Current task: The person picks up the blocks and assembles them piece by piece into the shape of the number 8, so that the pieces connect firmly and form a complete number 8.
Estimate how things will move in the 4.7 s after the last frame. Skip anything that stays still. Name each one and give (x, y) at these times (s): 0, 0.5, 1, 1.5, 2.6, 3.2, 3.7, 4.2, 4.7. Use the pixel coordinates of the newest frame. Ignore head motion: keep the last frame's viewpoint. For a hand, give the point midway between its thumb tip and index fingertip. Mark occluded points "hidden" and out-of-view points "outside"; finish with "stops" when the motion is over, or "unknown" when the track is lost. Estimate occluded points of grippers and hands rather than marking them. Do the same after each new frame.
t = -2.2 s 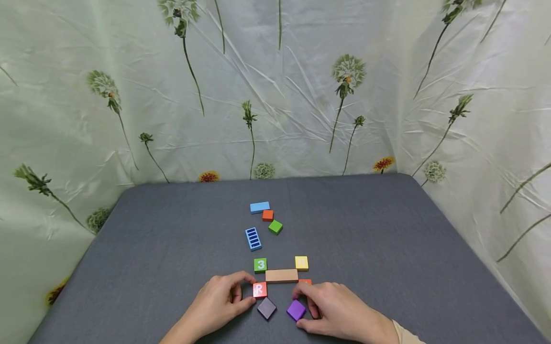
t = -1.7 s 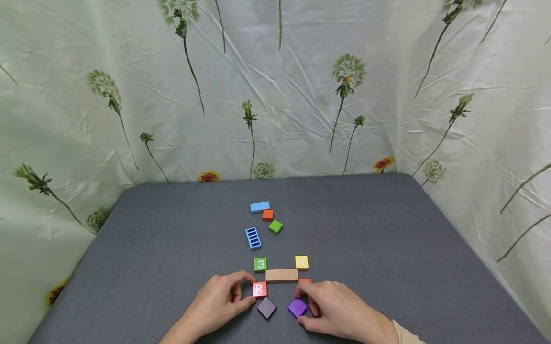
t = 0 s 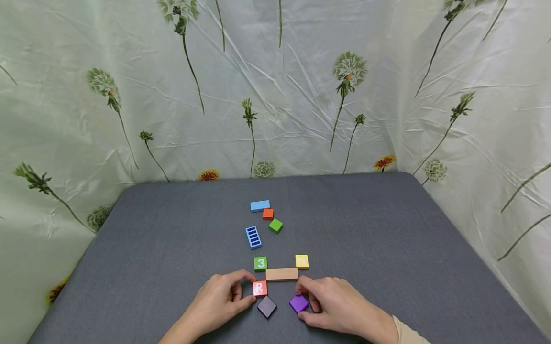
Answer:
left hand: (254, 295) (254, 296) (254, 295) (253, 293) (235, 239) (243, 231) (246, 232) stops

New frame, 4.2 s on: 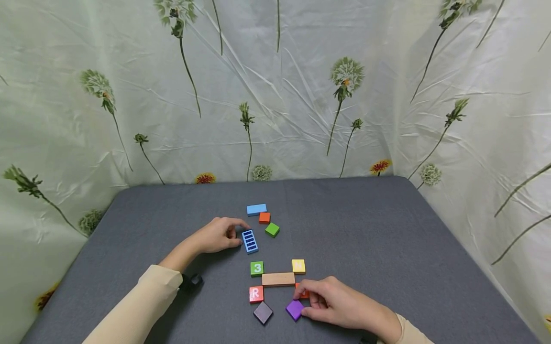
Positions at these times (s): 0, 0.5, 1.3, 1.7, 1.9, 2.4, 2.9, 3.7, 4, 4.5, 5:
blue rectangular block with dark stripes: (250, 241) (250, 241) (250, 243) (249, 246) (248, 247) (250, 257) (262, 275) (278, 313) (283, 327) (285, 341) (284, 342)
left hand: (242, 237) (244, 238) (240, 244) (239, 248) (237, 250) (238, 262) (250, 281) (266, 321) (271, 336) outside outside

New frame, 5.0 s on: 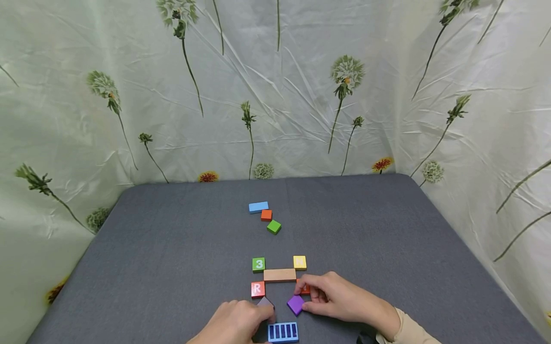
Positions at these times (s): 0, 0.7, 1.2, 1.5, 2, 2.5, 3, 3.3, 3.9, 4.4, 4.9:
left hand: outside (273, 336) (274, 332) (273, 331) (273, 330) (274, 330) (273, 331) (273, 327) (258, 288) (251, 266) (254, 267)

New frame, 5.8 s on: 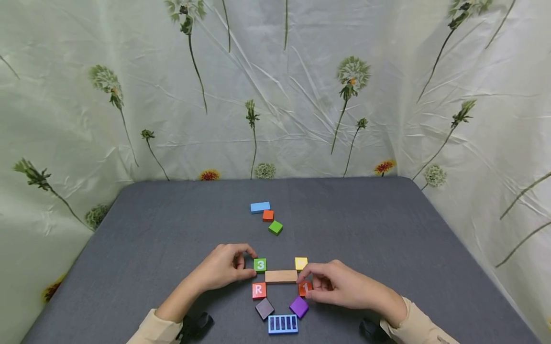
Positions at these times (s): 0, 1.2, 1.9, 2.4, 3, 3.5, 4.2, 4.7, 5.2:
plain green square block: (275, 227) (275, 227) (276, 228) (276, 229) (273, 238) (268, 245) (266, 248) stops
right hand: (300, 292) (282, 227) (275, 226) (274, 229) (273, 238) (268, 246) unknown

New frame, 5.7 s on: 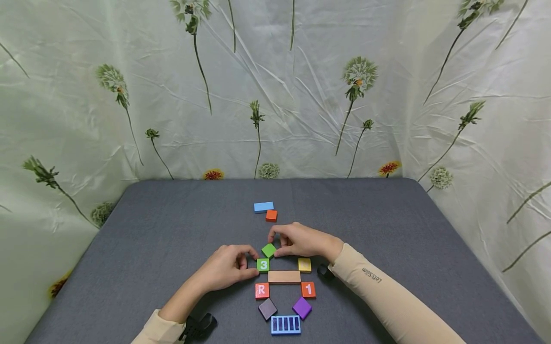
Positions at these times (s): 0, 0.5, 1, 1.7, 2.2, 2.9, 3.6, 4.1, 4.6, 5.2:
right hand: (268, 252) (268, 252) (268, 252) (272, 242) (268, 251) (269, 244) (271, 223) (272, 222) stops

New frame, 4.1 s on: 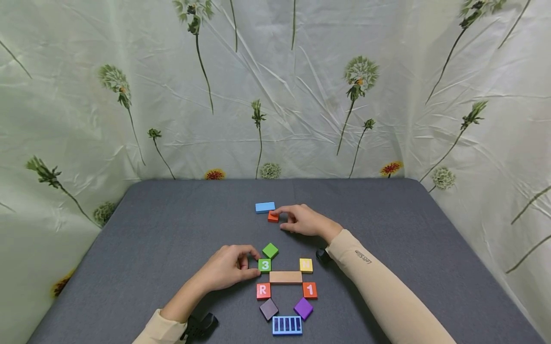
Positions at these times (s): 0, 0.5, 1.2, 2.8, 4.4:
plain red-orange square block: (274, 217) (277, 219) (280, 219) (293, 229) (299, 242)
right hand: (273, 222) (276, 223) (277, 221) (290, 231) (298, 243)

